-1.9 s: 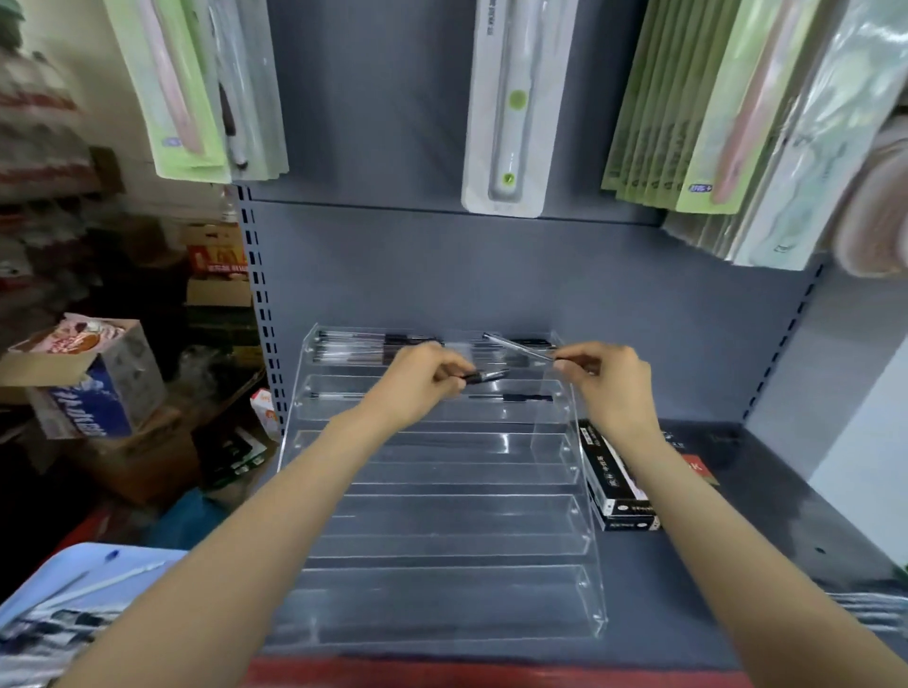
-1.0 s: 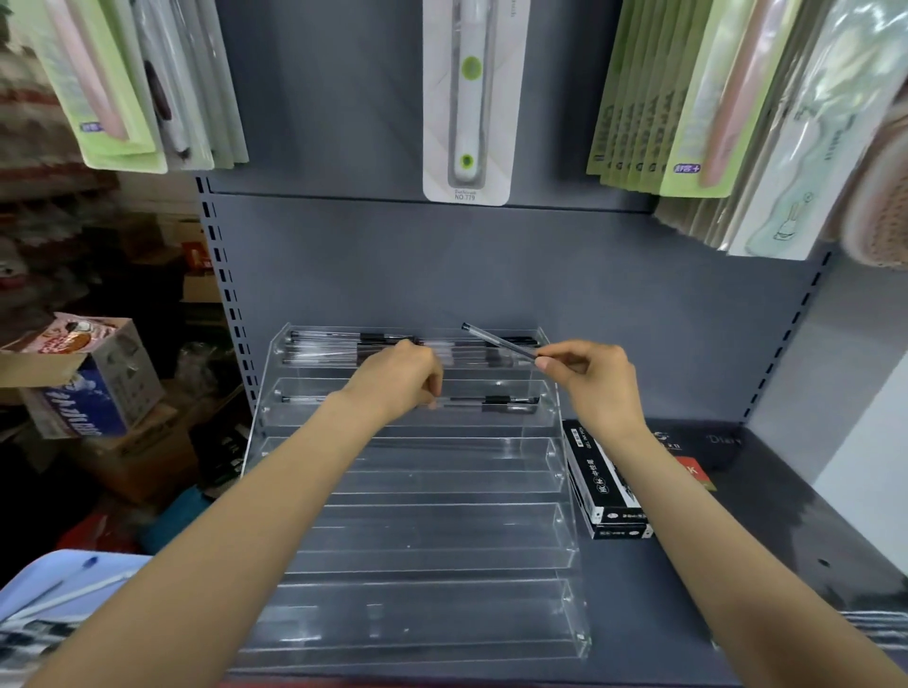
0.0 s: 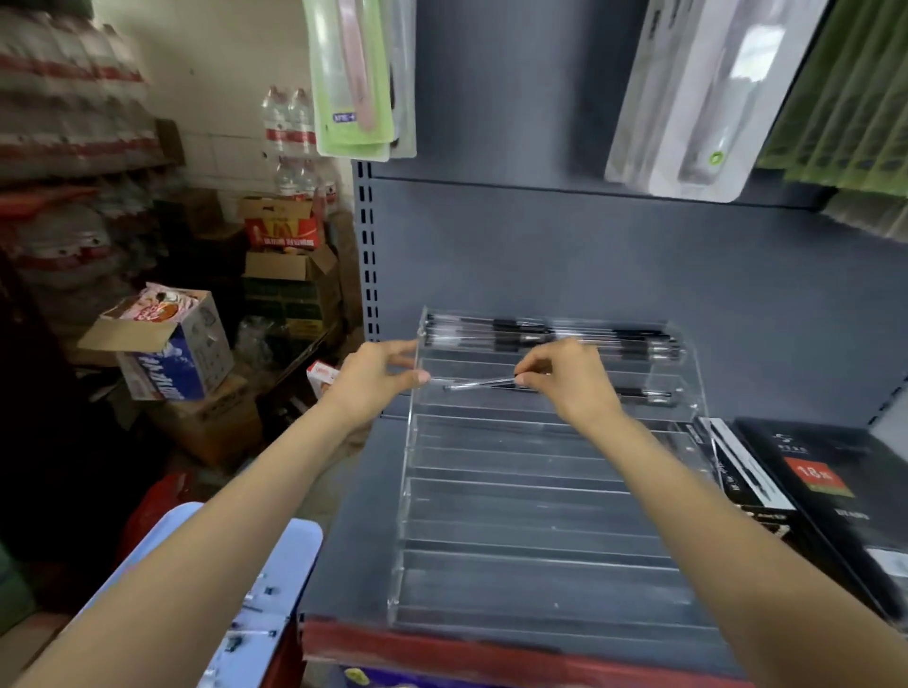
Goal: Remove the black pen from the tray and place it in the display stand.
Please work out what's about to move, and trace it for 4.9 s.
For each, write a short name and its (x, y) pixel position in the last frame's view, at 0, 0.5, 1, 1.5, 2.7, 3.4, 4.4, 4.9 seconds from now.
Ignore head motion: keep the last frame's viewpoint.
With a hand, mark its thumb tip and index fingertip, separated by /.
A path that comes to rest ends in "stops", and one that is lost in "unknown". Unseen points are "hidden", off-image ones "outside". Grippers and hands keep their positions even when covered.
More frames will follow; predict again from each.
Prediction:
black capped clear pen: (497, 383) (475, 384) stops
black capped clear pen: hidden hidden hidden hidden hidden (38, 595) (104, 531) (244, 435)
black capped clear pen: hidden hidden hidden hidden hidden (84, 562) (95, 591) (289, 480)
left hand: (431, 374)/(417, 337) (426, 370)/(412, 334) (367, 374)/(373, 359) (87, 626)/(102, 622) (129, 671)/(134, 656) outside (85, 580)/(107, 583) (215, 451)/(233, 474)
right hand: (517, 376)/(513, 376) (490, 389)/(487, 386) (442, 365)/(432, 364) (186, 583)/(179, 582) (173, 663)/(177, 661) (127, 594)/(118, 604) (106, 557)/(124, 543) (309, 481)/(330, 480)

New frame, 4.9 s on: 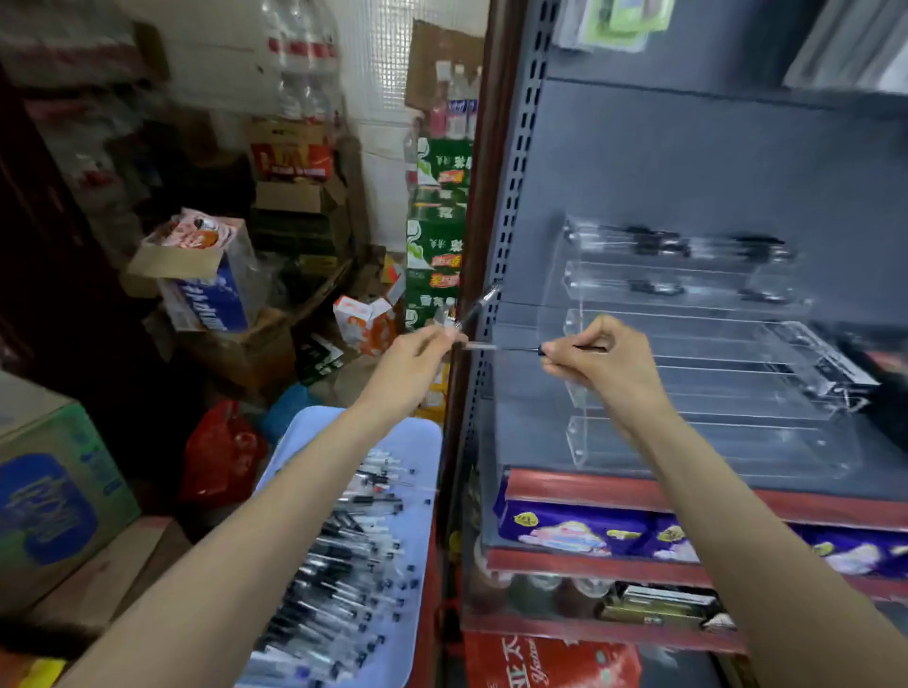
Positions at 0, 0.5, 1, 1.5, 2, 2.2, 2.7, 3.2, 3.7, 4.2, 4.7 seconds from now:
black capped clear pen: (472, 315) (693, 250) (746, 288) (752, 290) (741, 290) (741, 290) hidden hidden hidden hidden hidden
black capped clear pen: (531, 348) (782, 228) (849, 212) (831, 216) (798, 230) (751, 241) (629, 282) (628, 282) (630, 281) hidden hidden
left hand: (455, 327)/(476, 345) (678, 262)/(681, 252) (733, 275)/(732, 279) (748, 299)/(735, 294) (730, 289)/(723, 287) (674, 261)/(679, 250) (596, 269)/(575, 237) (594, 270)/(572, 238) (597, 264)/(580, 240) (495, 331)/(491, 322) (311, 529)/(315, 511)
right hand: (546, 348)/(578, 343) (818, 256)/(797, 242) (873, 239)/(862, 226) (856, 242)/(838, 229) (826, 252)/(814, 241) (777, 256)/(765, 248) (652, 278)/(647, 276) (649, 282)/(645, 277) (642, 275)/(639, 288) (556, 313)/(540, 314) (365, 522)/(361, 505)

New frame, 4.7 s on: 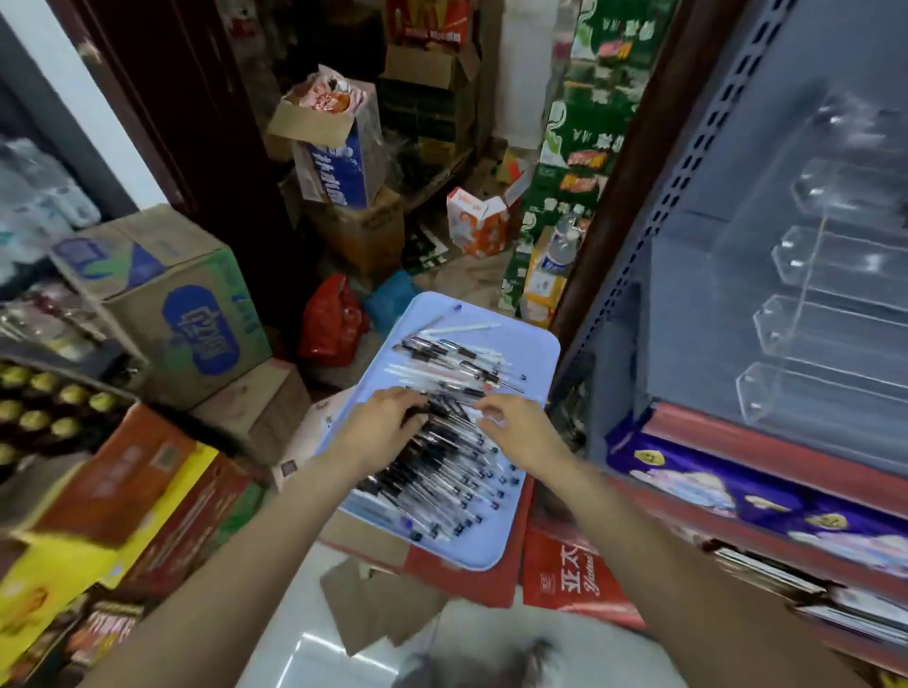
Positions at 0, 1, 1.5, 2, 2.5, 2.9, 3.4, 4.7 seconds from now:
black capped clear pen: hidden hidden (414, 387) (398, 377) (498, 323) (758, 249) outside outside
black capped clear pen: hidden hidden hidden (467, 391) (576, 314) outside outside outside
left hand: (424, 410)/(427, 394) (404, 395)/(412, 388) (380, 378)/(383, 384) (371, 347)/(373, 361) (520, 242)/(528, 271) (779, 289)/(778, 265) outside outside
right hand: (476, 417)/(472, 400) (473, 431)/(473, 425) (483, 435)/(478, 425) (469, 412)/(469, 400) (569, 309)/(566, 323) (850, 282)/(876, 273) outside outside

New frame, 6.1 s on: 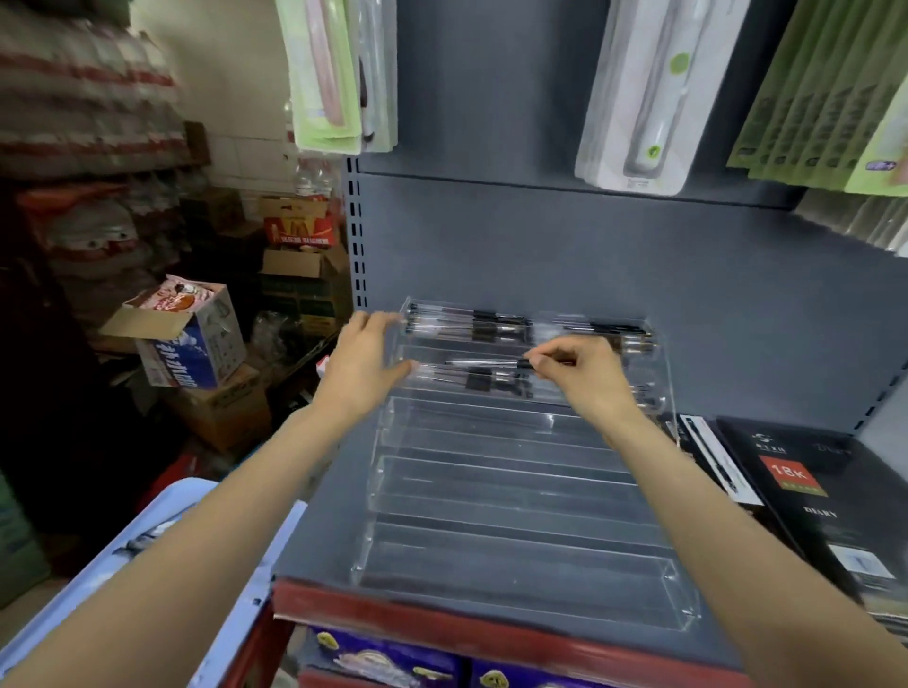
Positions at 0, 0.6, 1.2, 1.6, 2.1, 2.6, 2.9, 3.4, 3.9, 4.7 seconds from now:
black capped clear pen: (504, 363) (455, 373) (455, 373) hidden hidden hidden hidden hidden hidden hidden
black capped clear pen: hidden hidden hidden hidden hidden hidden hidden hidden (91, 617) (363, 408)
black capped clear pen: hidden hidden hidden hidden hidden hidden hidden hidden (116, 627) (387, 393)
left hand: (414, 357)/(400, 312) (402, 374)/(393, 316) (401, 367)/(392, 326) (292, 401)/(301, 409) (66, 618)/(92, 601) (67, 669)/(98, 634) (90, 658)/(103, 645) (95, 661)/(96, 657) (77, 588)/(78, 598) (361, 420)/(344, 436)
right hand: (534, 357)/(522, 357) (475, 376)/(472, 377) (479, 383)/(473, 379) (365, 408)/(351, 404) (139, 617)/(147, 606) (156, 656)/(149, 656) (164, 653)/(161, 657) (167, 657)/(156, 659) (140, 636)/(124, 631) (383, 408)/(371, 381)

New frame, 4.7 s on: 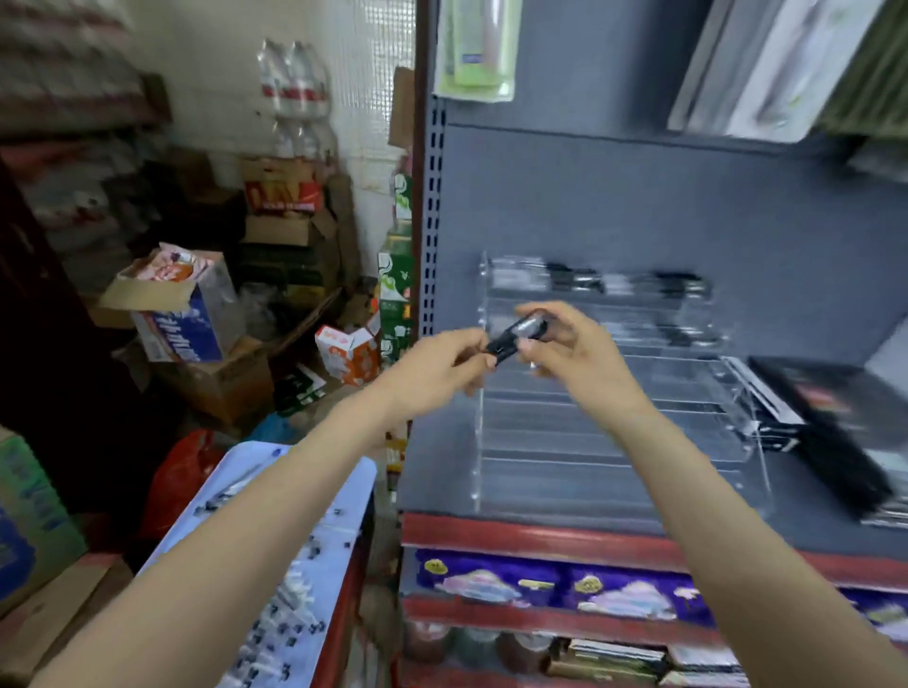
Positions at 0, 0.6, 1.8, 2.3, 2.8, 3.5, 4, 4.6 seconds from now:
black capped clear pen: (497, 348) (648, 309) hidden hidden hidden hidden hidden hidden
black capped clear pen: (528, 331) (743, 279) (683, 287) (570, 306) (543, 316) hidden hidden hidden
left hand: (492, 359)/(483, 373) (637, 307)/(641, 304) (597, 279)/(597, 276) (497, 300)/(486, 265) (504, 304)/(483, 267) (480, 290)/(472, 268) (256, 440)/(265, 431) (203, 575)/(230, 540)
right hand: (522, 345)/(515, 320) (781, 294)/(788, 285) (713, 294)/(720, 284) (601, 303)/(595, 298) (575, 311)/(567, 308) (556, 295)/(542, 289) (321, 411)/(306, 408) (264, 574)/(276, 554)

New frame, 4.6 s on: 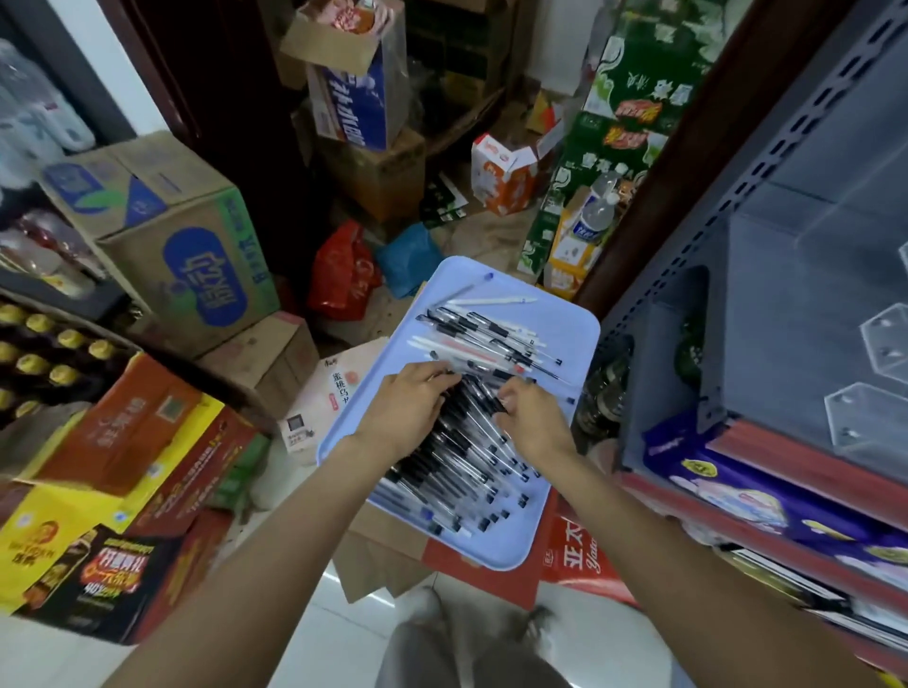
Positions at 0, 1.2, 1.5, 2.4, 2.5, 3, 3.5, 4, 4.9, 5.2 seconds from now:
black capped clear pen: hidden (657, 239) outside outside outside outside hidden hidden hidden hidden
black capped clear pen: hidden (785, 269) outside outside outside outside outside outside hidden hidden
left hand: (439, 390)/(460, 364) (720, 163)/(693, 203) outside outside outside outside outside outside outside (867, 178)/(860, 188)
right hand: (494, 409)/(500, 391) (772, 269)/(794, 255) outside outside outside outside outside outside outside outside

